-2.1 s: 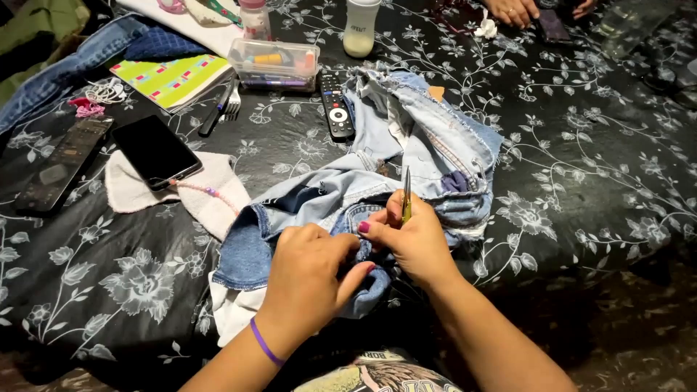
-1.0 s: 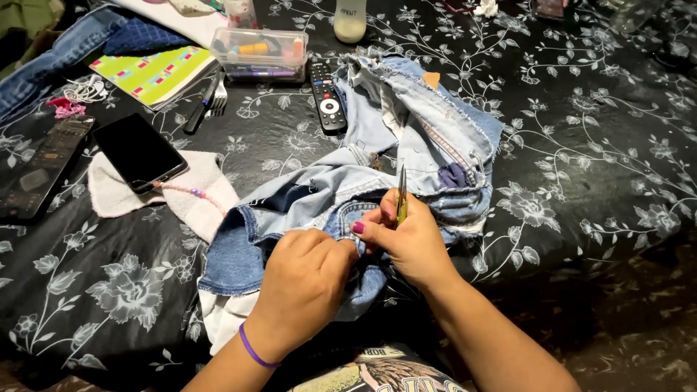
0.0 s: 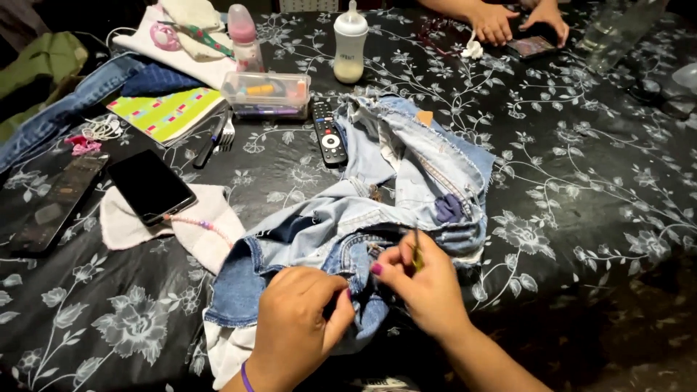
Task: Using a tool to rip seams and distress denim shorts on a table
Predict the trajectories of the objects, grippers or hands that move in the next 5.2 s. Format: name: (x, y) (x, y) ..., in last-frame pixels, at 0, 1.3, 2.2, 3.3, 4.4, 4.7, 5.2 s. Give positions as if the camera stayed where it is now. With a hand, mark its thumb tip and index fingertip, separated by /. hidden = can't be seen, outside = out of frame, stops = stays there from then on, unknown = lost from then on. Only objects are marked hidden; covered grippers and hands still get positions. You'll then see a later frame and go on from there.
light blue denim shorts: (368, 216) (365, 215) (367, 219) (364, 217) (357, 232) stops
yellow thread snips: (417, 252) (406, 283) (410, 279) (412, 277) (388, 344) (386, 348) (391, 343)
left hand: (347, 290)/(345, 291) (355, 291)/(343, 303) (345, 289)/(335, 302) (332, 298)/(331, 306) (336, 362)/(336, 369) (331, 361)/(332, 368) (339, 375)/(339, 378)
right hand: (375, 265)/(408, 266) (365, 295)/(398, 295) (366, 297)/(401, 296) (372, 294)/(401, 288) (383, 317)/(383, 356) (384, 322)/(380, 362) (388, 319)/(388, 359)

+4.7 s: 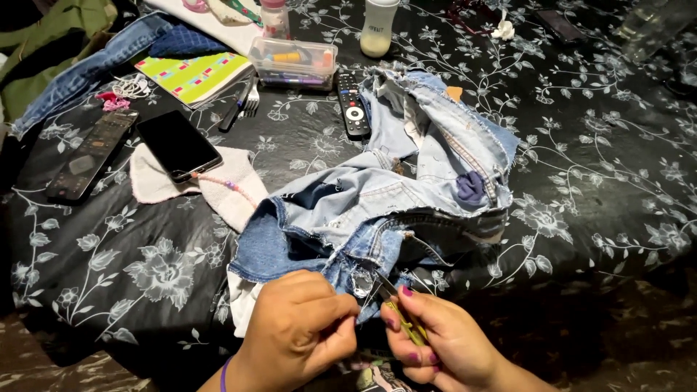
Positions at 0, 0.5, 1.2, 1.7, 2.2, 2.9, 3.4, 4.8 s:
left hand: (356, 310)/(356, 316) (363, 323)/(362, 327) (359, 280)/(362, 278) (370, 274)/(363, 277) (345, 271)/(349, 271) (370, 278)/(367, 270) (363, 280)/(350, 292) (355, 283)/(339, 290)
right hand: (401, 287)/(395, 323) (405, 285)/(403, 321) (414, 288)/(407, 326) (406, 297)/(403, 334) (398, 298)/(397, 336) (400, 299)/(397, 338) (392, 295)/(384, 334) (408, 296)/(404, 333)

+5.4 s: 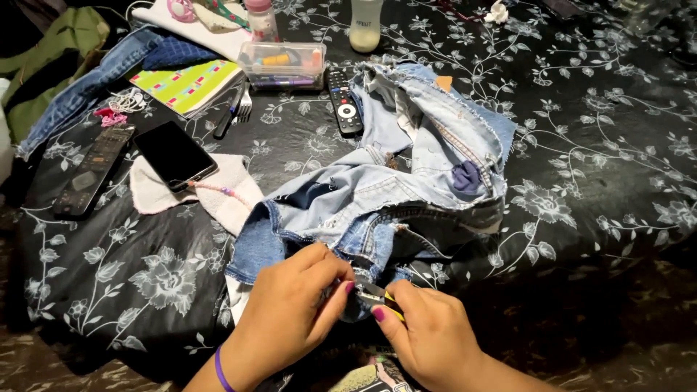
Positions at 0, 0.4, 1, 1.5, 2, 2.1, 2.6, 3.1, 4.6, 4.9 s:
yellow thread snips: (386, 302) (378, 299) (384, 301) (386, 294) (375, 293) (373, 295) (411, 282) (426, 244) (390, 197) (398, 194)
left hand: (347, 285)/(346, 286) (345, 286)/(346, 288) (368, 296)/(373, 283) (353, 281)/(355, 289) (357, 284)/(359, 288) (352, 278)/(354, 286) (207, 255)/(206, 247) (381, 301)/(365, 292) (354, 263)/(339, 269) (352, 266)/(369, 246)
right hand: (380, 310)/(393, 305) (381, 307)/(398, 321) (391, 309)/(396, 318) (388, 307)/(396, 297) (375, 300)/(400, 315) (376, 303)/(400, 317) (415, 293)/(420, 303) (384, 260)/(417, 259) (359, 212)/(385, 206) (368, 206)/(392, 204)

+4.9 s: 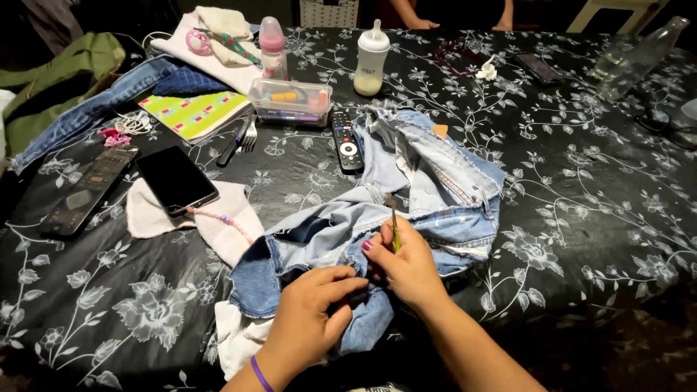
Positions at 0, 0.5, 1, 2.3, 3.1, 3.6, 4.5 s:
light blue denim shorts: (380, 216) (374, 223) (372, 227) (367, 228) (368, 224) (370, 222) (373, 220)
yellow thread snips: (395, 234) (375, 298) (367, 298) (362, 295) (396, 254) (398, 246) (415, 270)
left hand: (346, 304)/(365, 284) (343, 306)/(360, 278) (344, 314)/(361, 281) (339, 318)/(360, 279) (354, 313)/(335, 301) (346, 301)/(328, 315) (340, 308)/(347, 299)
right hand: (365, 244)/(389, 244) (382, 297)/(387, 325) (373, 295)/(389, 320) (370, 295)/(391, 320) (354, 277)/(390, 269) (353, 265)/(388, 261) (376, 290)/(409, 283)

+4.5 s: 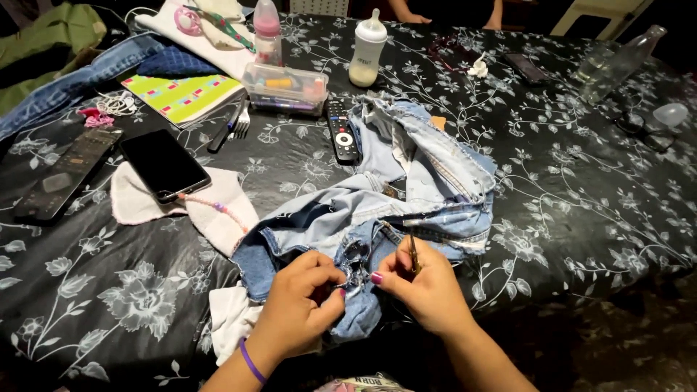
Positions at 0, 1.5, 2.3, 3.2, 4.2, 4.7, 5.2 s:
yellow thread snips: (414, 257) (406, 288) (413, 265) (404, 262) (440, 280) (369, 306) (362, 299)
left hand: (339, 293)/(345, 285) (332, 302)/(341, 299) (331, 306)/(340, 305) (345, 306)/(348, 310) (339, 292)/(341, 292) (333, 284)/(325, 309) (334, 284)/(327, 308)
right hand: (375, 276)/(407, 269) (374, 291)/(403, 294) (370, 284)/(406, 275) (361, 286)/(397, 275) (406, 294)/(427, 289) (378, 299)/(387, 316) (374, 294)/(387, 308)

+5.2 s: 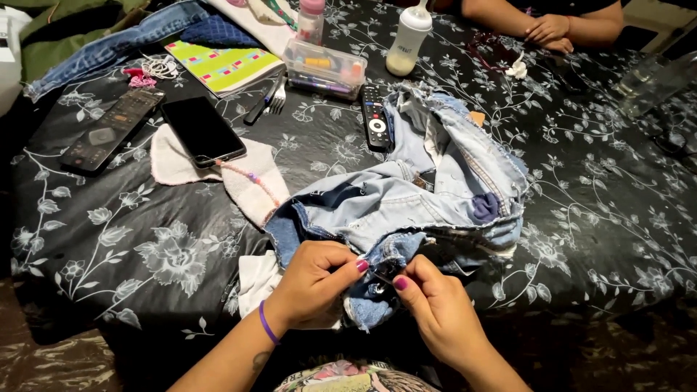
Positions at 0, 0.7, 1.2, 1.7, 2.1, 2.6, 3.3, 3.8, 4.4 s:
yellow thread snips: (387, 281) (391, 280) (389, 279) (396, 281) (390, 278) (388, 278) (387, 282) (392, 270) (434, 233)
left hand: (364, 262)/(353, 285) (362, 260)/(339, 285) (361, 258)/(328, 281) (360, 261)/(339, 284) stops
right hand: (399, 278)/(411, 293) (400, 277)/(410, 294) (396, 275)/(388, 278) (402, 267)/(388, 272) (397, 272)/(389, 278) (393, 274)/(396, 287) (395, 278)/(398, 290) (399, 267)/(403, 280) (382, 237)/(420, 240)

